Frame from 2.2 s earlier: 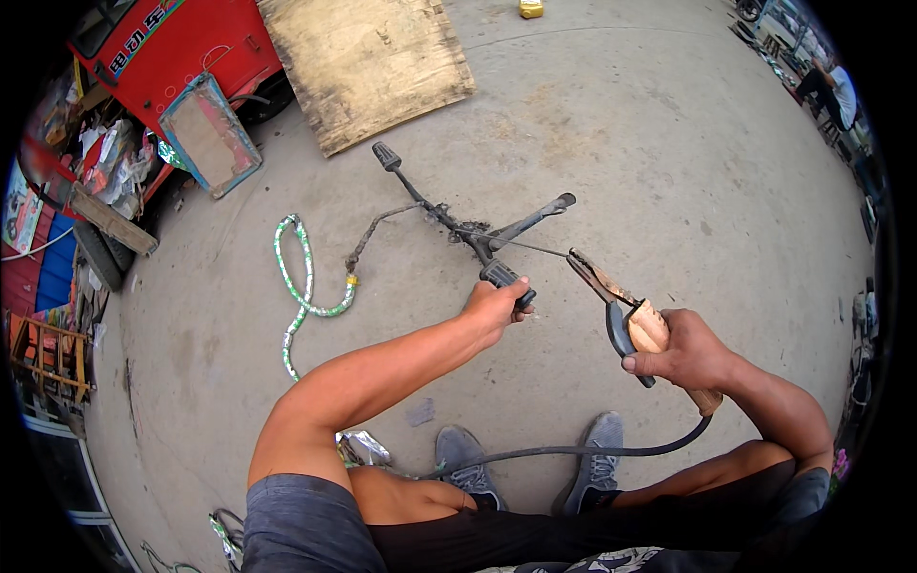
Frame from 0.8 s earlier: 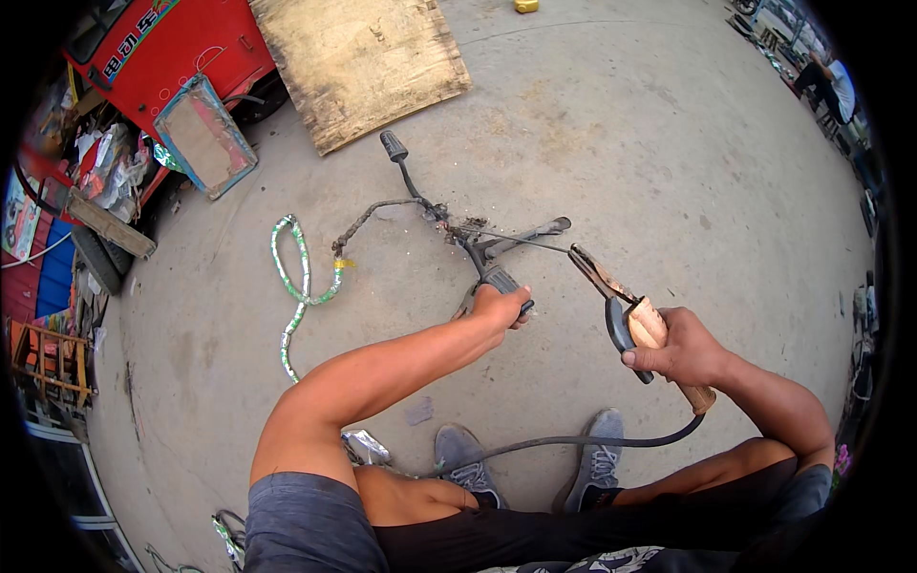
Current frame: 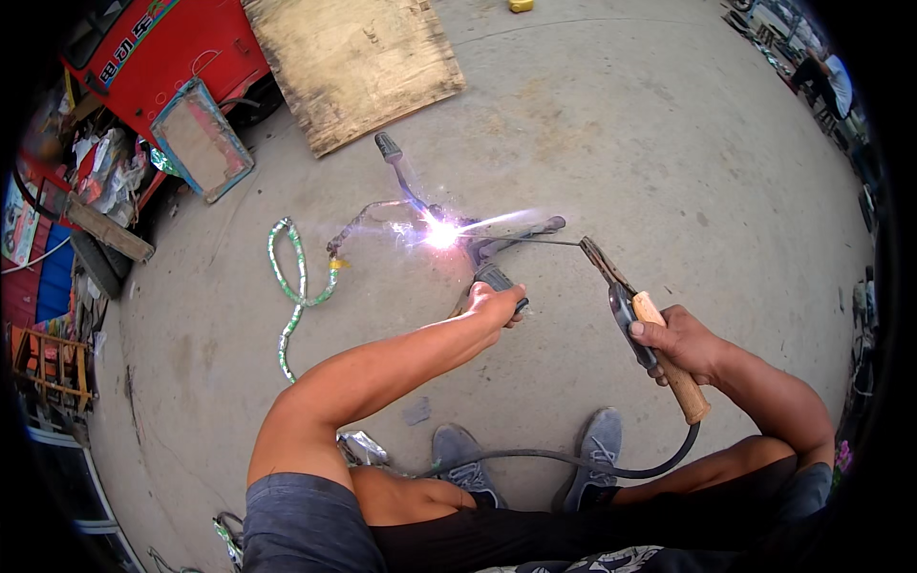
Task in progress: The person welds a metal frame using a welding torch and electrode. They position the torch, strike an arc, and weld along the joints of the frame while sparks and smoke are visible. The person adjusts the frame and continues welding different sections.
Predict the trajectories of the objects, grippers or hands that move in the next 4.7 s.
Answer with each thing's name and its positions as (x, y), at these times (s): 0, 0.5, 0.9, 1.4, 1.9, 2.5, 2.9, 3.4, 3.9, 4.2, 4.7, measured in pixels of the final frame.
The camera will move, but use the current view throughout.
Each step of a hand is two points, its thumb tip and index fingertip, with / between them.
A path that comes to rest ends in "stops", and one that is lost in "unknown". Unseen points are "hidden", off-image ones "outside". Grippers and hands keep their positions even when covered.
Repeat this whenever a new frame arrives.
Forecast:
wooden-handled welding electrode holder: (645, 315) (632, 320) (632, 323) (631, 323) (632, 321) (655, 307) (630, 325) stops
right hand: (627, 338)/(643, 353) (620, 367)/(640, 353) (618, 367)/(641, 356) (618, 366)/(639, 355) (618, 362)/(639, 355) (637, 314)/(647, 337) (615, 371)/(640, 356) stops

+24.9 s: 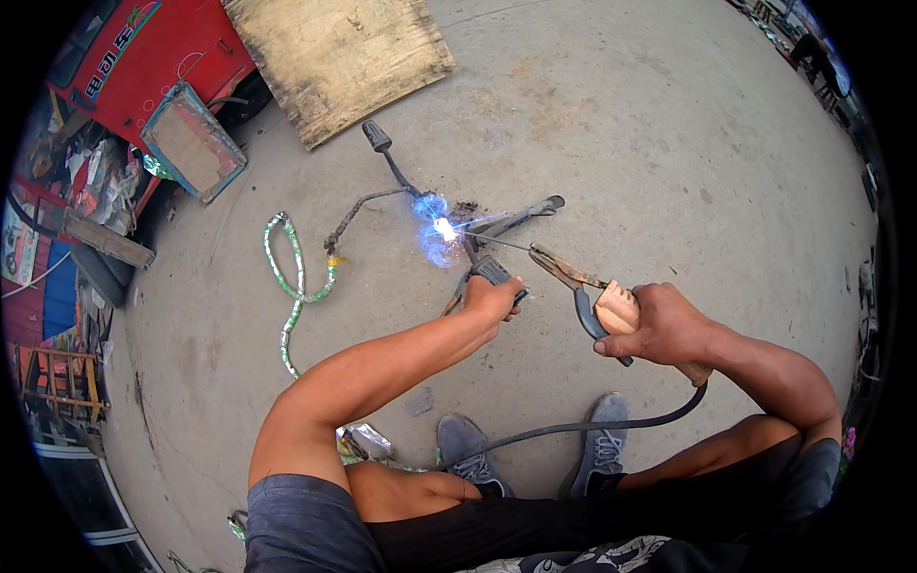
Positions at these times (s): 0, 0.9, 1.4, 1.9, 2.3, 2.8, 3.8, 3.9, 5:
dark metal frame with footpegs: (457, 232) (457, 232) (457, 232) (458, 232) (457, 232) (458, 233) (446, 235) (446, 235) (430, 241)
wooden-handled welding electrode holder: (613, 302) (613, 301) (613, 302) (615, 301) (618, 295) (631, 282) (646, 273) stops
left hand: (520, 280)/(512, 292) (520, 279)/(512, 291) (519, 280)/(513, 293) (521, 281)/(514, 292) (519, 281)/(512, 292) (518, 283)/(511, 296) (501, 283)/(491, 292) (499, 283)/(489, 292) (464, 278)/(461, 283)
right hand: (603, 352)/(637, 331) (603, 350)/(635, 330) (602, 352)/(636, 333) (603, 349)/(636, 331) (605, 341)/(635, 327) (613, 323)/(636, 313) (627, 293)/(646, 304) (627, 293)/(647, 304) (621, 288)/(643, 300)

